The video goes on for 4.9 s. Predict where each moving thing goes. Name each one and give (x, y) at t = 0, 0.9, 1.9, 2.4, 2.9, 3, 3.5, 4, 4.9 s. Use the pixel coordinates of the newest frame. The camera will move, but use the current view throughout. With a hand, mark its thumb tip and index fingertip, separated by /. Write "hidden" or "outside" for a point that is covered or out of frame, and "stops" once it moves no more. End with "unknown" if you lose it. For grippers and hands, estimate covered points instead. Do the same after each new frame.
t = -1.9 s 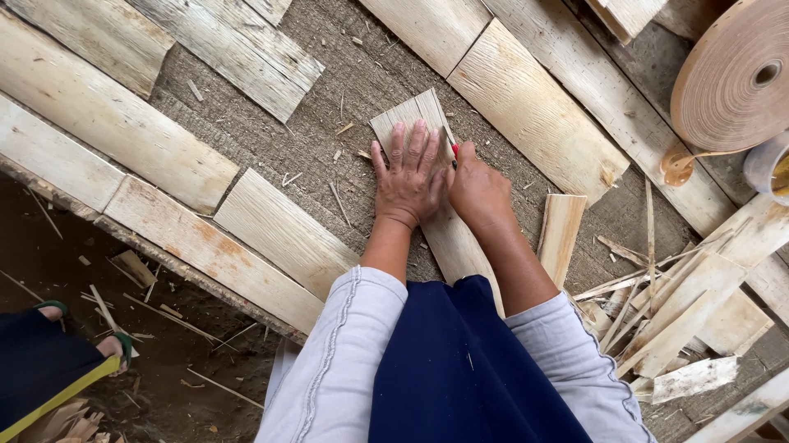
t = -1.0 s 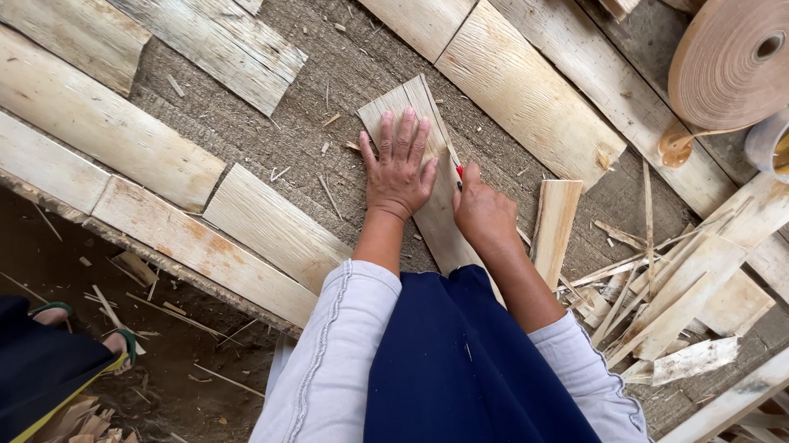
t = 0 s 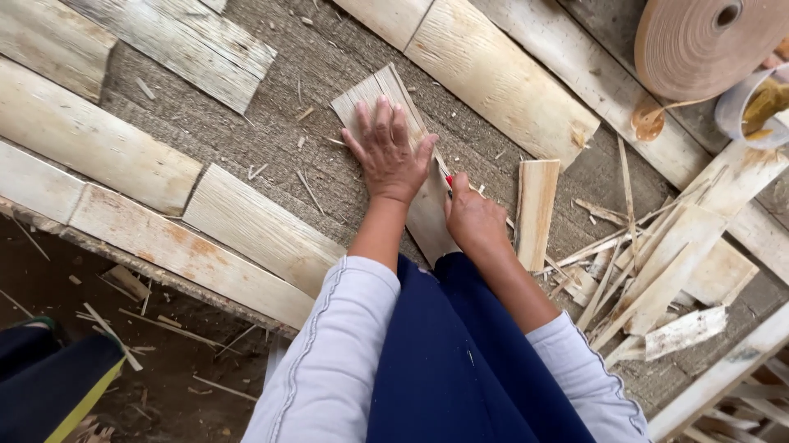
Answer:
red utility knife: (450, 181) (464, 210) (487, 248) (463, 197) (546, 276) (516, 276) (508, 250) (542, 293) (559, 377)
long smooth pale veneer strip: (429, 212) (432, 209) (440, 213) (432, 210) (436, 216) (438, 218) (441, 215) (465, 246) (485, 286)
long thin pale wood sliver: hidden hidden hidden (424, 129) (595, 204) (592, 219) stops
left hand: (432, 138)/(400, 106) (434, 137)/(398, 107) (433, 135)/(399, 106) (407, 131)/(390, 97) (399, 134)/(392, 96) (398, 143)/(394, 100) (374, 171)/(357, 131) (405, 196)/(400, 186) (541, 282)/(539, 215)
right hand: (446, 201)/(459, 196) (462, 230)/(476, 222) (483, 263)/(497, 260) (453, 203)/(468, 203) (532, 273)/(548, 273) (501, 277)/(513, 271) (476, 268)/(495, 252) (512, 307)/(525, 290) (561, 364)/(546, 350)

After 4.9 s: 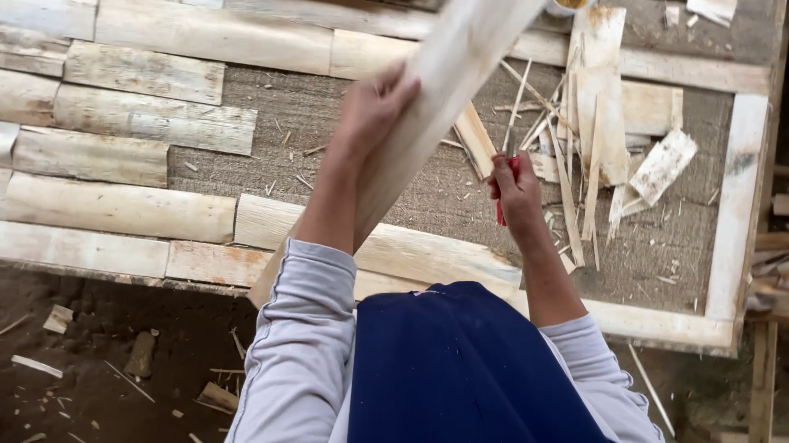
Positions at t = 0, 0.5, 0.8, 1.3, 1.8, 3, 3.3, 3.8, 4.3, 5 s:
red utility knife: (509, 176) (482, 214) (499, 219) (545, 207) (544, 203) (480, 215) (461, 201) (377, 191) (323, 192) (317, 189)
long smooth pale veneer strip: (407, 123) (399, 245) (395, 259) (393, 275) (389, 277) (337, 88) (396, 157) (329, 175) (291, 183) (284, 180)
left hand: (420, 85)/(409, 65) (449, 178)/(440, 179) (455, 190)/(452, 184) (455, 215)/(456, 207) (460, 219)/(457, 209) (271, 65)/(272, 71) (309, 139)/(297, 143) (263, 179)/(236, 181) (261, 194)/(234, 178) (261, 192)/(235, 176)
right hand: (499, 162)/(491, 166) (466, 205)/(470, 215) (484, 214)/(490, 218) (533, 198)/(535, 207) (538, 199)/(538, 204) (451, 218)/(455, 193) (432, 216)/(453, 157) (362, 216)/(365, 165) (311, 214)/(308, 173) (308, 211)/(303, 170)

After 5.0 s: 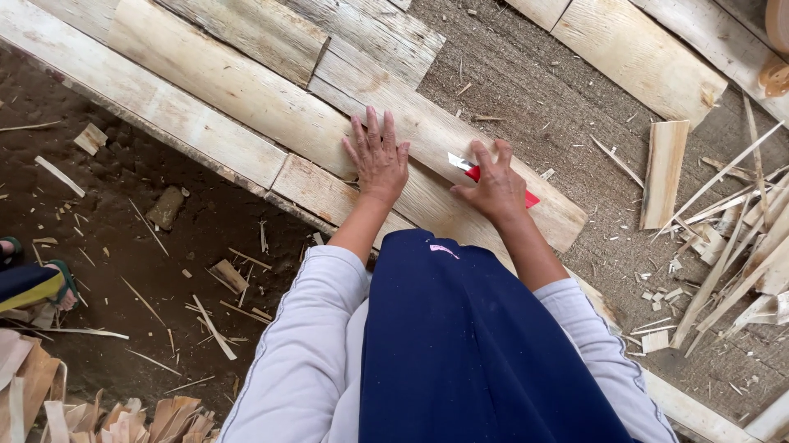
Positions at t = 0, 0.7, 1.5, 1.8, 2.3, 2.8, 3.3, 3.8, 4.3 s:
red utility knife: (480, 175) (600, 236) (651, 192) (695, 212) (616, 204) (747, 223) (698, 233) (691, 196) (688, 185)
long smooth pale veneer strip: (444, 145) (569, 200) (561, 187) (562, 191) (564, 187) (566, 168) (562, 120) (550, 84) (545, 80)
short tan veneer offcut: (663, 175) (663, 175) (661, 163) (700, 189) (706, 211) (744, 210) stops
long thin pale wood sliver: (721, 176) (721, 176) (721, 176) (721, 176) (721, 176) outside (786, 211) stops
thin pointed wood sliver: (620, 164) (620, 164) (620, 164) (620, 164) (580, 174) (706, 166) (685, 160) stops
left hand: (407, 143)/(389, 113) (529, 185)/(530, 148) (530, 205)/(544, 157) (538, 211)/(562, 160) (543, 217)/(583, 171) (547, 200)/(590, 141) (546, 154)/(584, 89) (528, 113)/(568, 63) (525, 107)/(557, 60)
right hand: (458, 193)/(474, 146) (568, 249)/(602, 208) (629, 196)/(675, 178) (684, 215)/(708, 210) (610, 203)/(619, 196) (726, 210)/(745, 215) (684, 208)/(701, 211) (675, 173)/(692, 170) (672, 164)/(691, 160)

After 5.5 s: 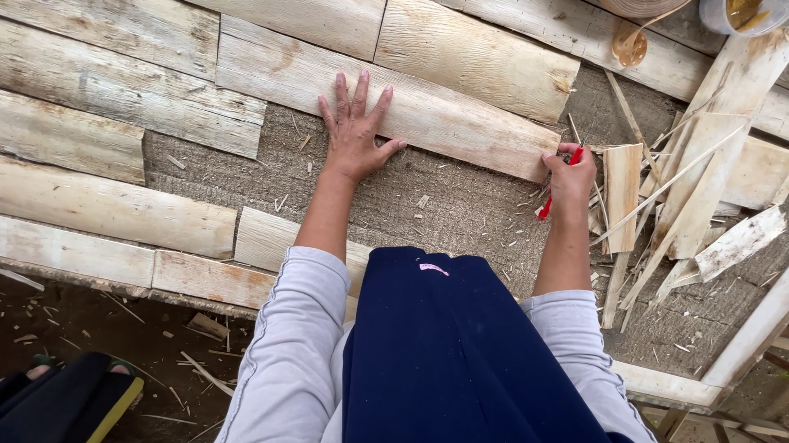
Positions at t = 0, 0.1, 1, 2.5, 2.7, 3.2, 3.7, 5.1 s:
red utility knife: (570, 166) (570, 165) (567, 190) (568, 246) (614, 259) (489, 250) (445, 222) (430, 178)
long smooth pale veneer strip: (387, 103) (387, 103) (389, 111) (363, 237) (383, 249) (323, 175) (303, 170) (312, 192)
left hand: (406, 145)/(390, 85) (405, 144)/(391, 85) (392, 147)/(390, 91) (364, 234)/(353, 210) (375, 230)/(367, 231) (290, 185)/(284, 178) (319, 200)/(304, 192) (311, 200)/(279, 175)
right hand: (545, 155)/(558, 149) (545, 154)/(558, 149) (553, 169)/(564, 162) (544, 230)/(555, 223) (593, 233)/(624, 215) (458, 244)/(457, 232) (420, 233)/(422, 220) (420, 204)/(416, 192)

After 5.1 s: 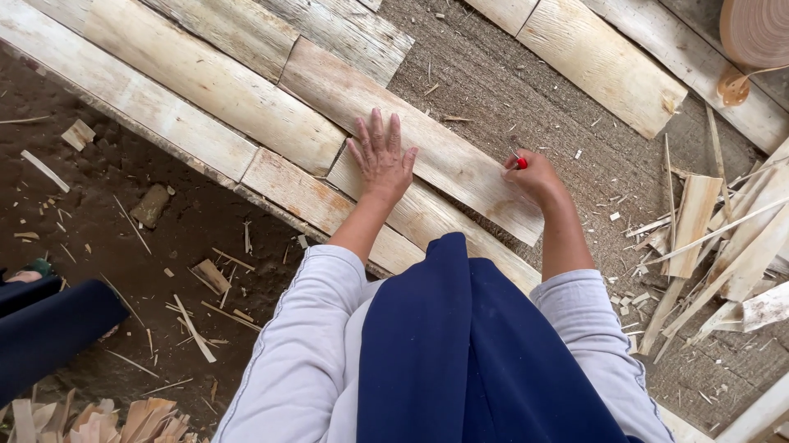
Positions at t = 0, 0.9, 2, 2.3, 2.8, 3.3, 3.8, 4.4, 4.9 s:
red utility knife: (521, 161) (513, 172) (521, 288) (520, 293) (521, 289) stops
long ridged veneer strip with dark knot: (450, 228) (450, 228) (459, 241) (460, 239) stops
left hand: (416, 146)/(395, 114) (416, 147)/(396, 112) (451, 266)/(478, 226) (452, 267)/(476, 225) stops
right hand: (505, 183)/(502, 172) (497, 183)/(508, 167) (492, 300)/(523, 265) (489, 302)/(511, 257) (492, 300)/(509, 257) stops

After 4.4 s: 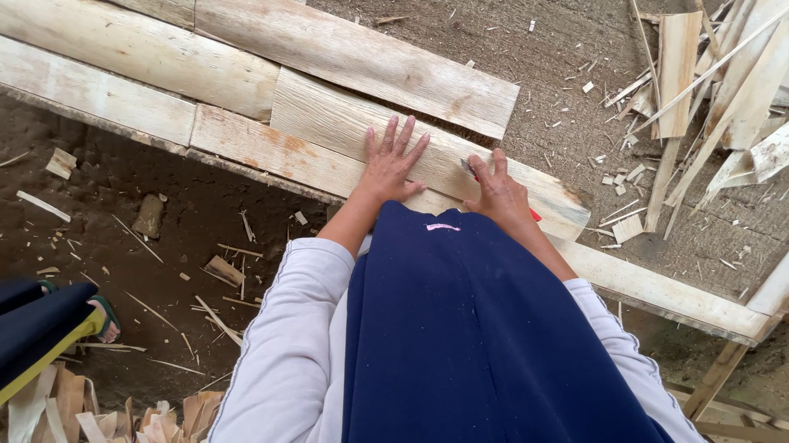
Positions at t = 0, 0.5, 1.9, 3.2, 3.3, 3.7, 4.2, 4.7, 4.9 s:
red utility knife: (493, 185) (495, 183) (481, 99) (477, 118) (476, 124) (450, 181) (455, 176) (412, 123) (380, 80)
long ridged veneer strip with dark knot: (429, 151) (430, 151) (430, 152) (430, 152) (430, 152) (429, 150) (431, 150) (424, 153) (413, 141)
left hand: (422, 189)/(430, 137) (423, 186)/(430, 136) (376, 73)/(356, 23) (378, 76)/(357, 24) (382, 84)/(355, 30) (410, 173)/(416, 133) (409, 170)/(415, 130) (352, 116)/(343, 80) (319, 82)/(300, 38)
right hand: (467, 207)/(473, 159) (468, 206)/(473, 157) (457, 109)/(480, 76) (457, 119)/(475, 90) (462, 122)/(472, 103) (432, 188)/(438, 152) (435, 181)/(441, 150) (399, 125)/(404, 103) (365, 86)/(371, 55)

